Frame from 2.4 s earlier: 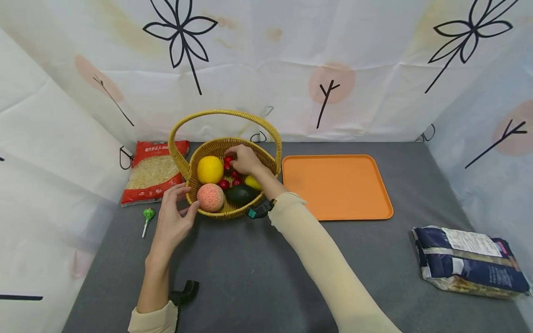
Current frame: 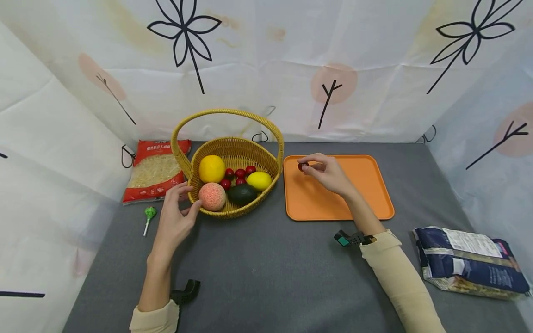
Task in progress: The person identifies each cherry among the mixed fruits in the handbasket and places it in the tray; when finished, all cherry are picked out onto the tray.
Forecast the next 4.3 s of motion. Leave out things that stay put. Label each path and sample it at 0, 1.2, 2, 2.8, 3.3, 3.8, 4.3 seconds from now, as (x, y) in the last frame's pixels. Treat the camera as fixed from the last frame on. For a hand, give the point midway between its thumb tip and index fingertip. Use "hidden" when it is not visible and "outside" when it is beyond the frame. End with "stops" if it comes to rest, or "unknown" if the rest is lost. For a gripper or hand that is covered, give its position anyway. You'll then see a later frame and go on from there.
red cherry: (229, 174) (229, 174) (229, 174) (229, 174) (231, 172) (234, 171) (260, 180)
right hand: (300, 167) (294, 169) (276, 174) (227, 171) (226, 173) (231, 172) (259, 182)

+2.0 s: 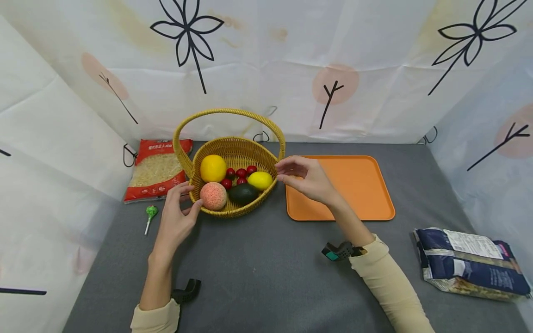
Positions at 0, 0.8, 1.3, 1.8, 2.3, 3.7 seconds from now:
red cherry: (231, 173) (231, 173) (232, 172) (235, 170) (262, 180) (318, 169)
right hand: (277, 174) (228, 170) (228, 173) (232, 172) (261, 182) (317, 169)

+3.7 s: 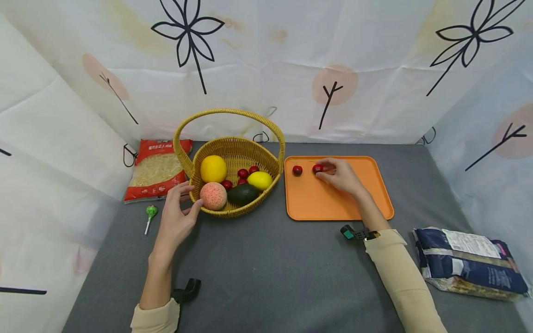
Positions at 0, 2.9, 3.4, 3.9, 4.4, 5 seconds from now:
red cherry: (243, 173) (240, 170) (243, 168) (271, 178) (330, 165) (335, 169)
right hand: (316, 169) (231, 171) (232, 172) (268, 181) (325, 168) (332, 169)

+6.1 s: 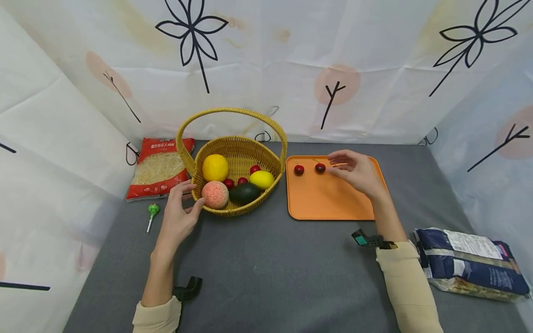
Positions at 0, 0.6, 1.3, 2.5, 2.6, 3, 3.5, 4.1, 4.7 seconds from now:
red cherry: (255, 169) (255, 169) (242, 170) (233, 171) (234, 171) (250, 179) (293, 183) (303, 189) (301, 194)
right hand: (328, 164) (256, 186) (235, 173) (228, 173) (228, 173) (248, 182) (290, 186) (300, 191) (299, 195)

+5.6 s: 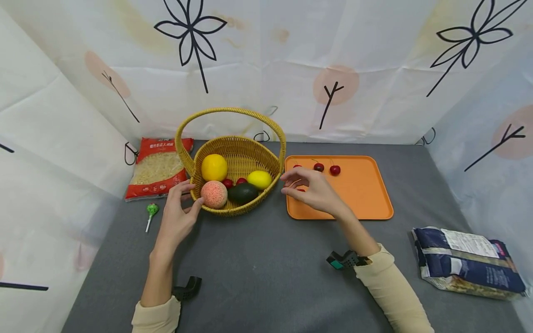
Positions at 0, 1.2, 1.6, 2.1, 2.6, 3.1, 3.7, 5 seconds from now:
red cherry: (227, 183) hidden (227, 183) (233, 175) (269, 173) (313, 183) (321, 191) (320, 192)
right hand: (281, 187) (223, 184) (223, 186) (229, 177) (267, 176) (310, 187) (319, 194) (291, 191)

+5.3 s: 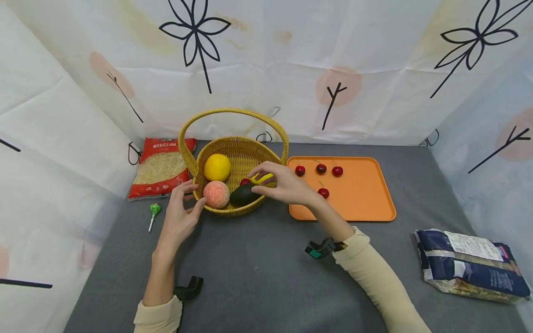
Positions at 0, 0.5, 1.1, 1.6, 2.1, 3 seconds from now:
red cherry: (246, 181) hidden hidden (232, 178) (244, 177) (332, 183)
right hand: (251, 185) (229, 178) (226, 189) (228, 182) (240, 182) (329, 188)

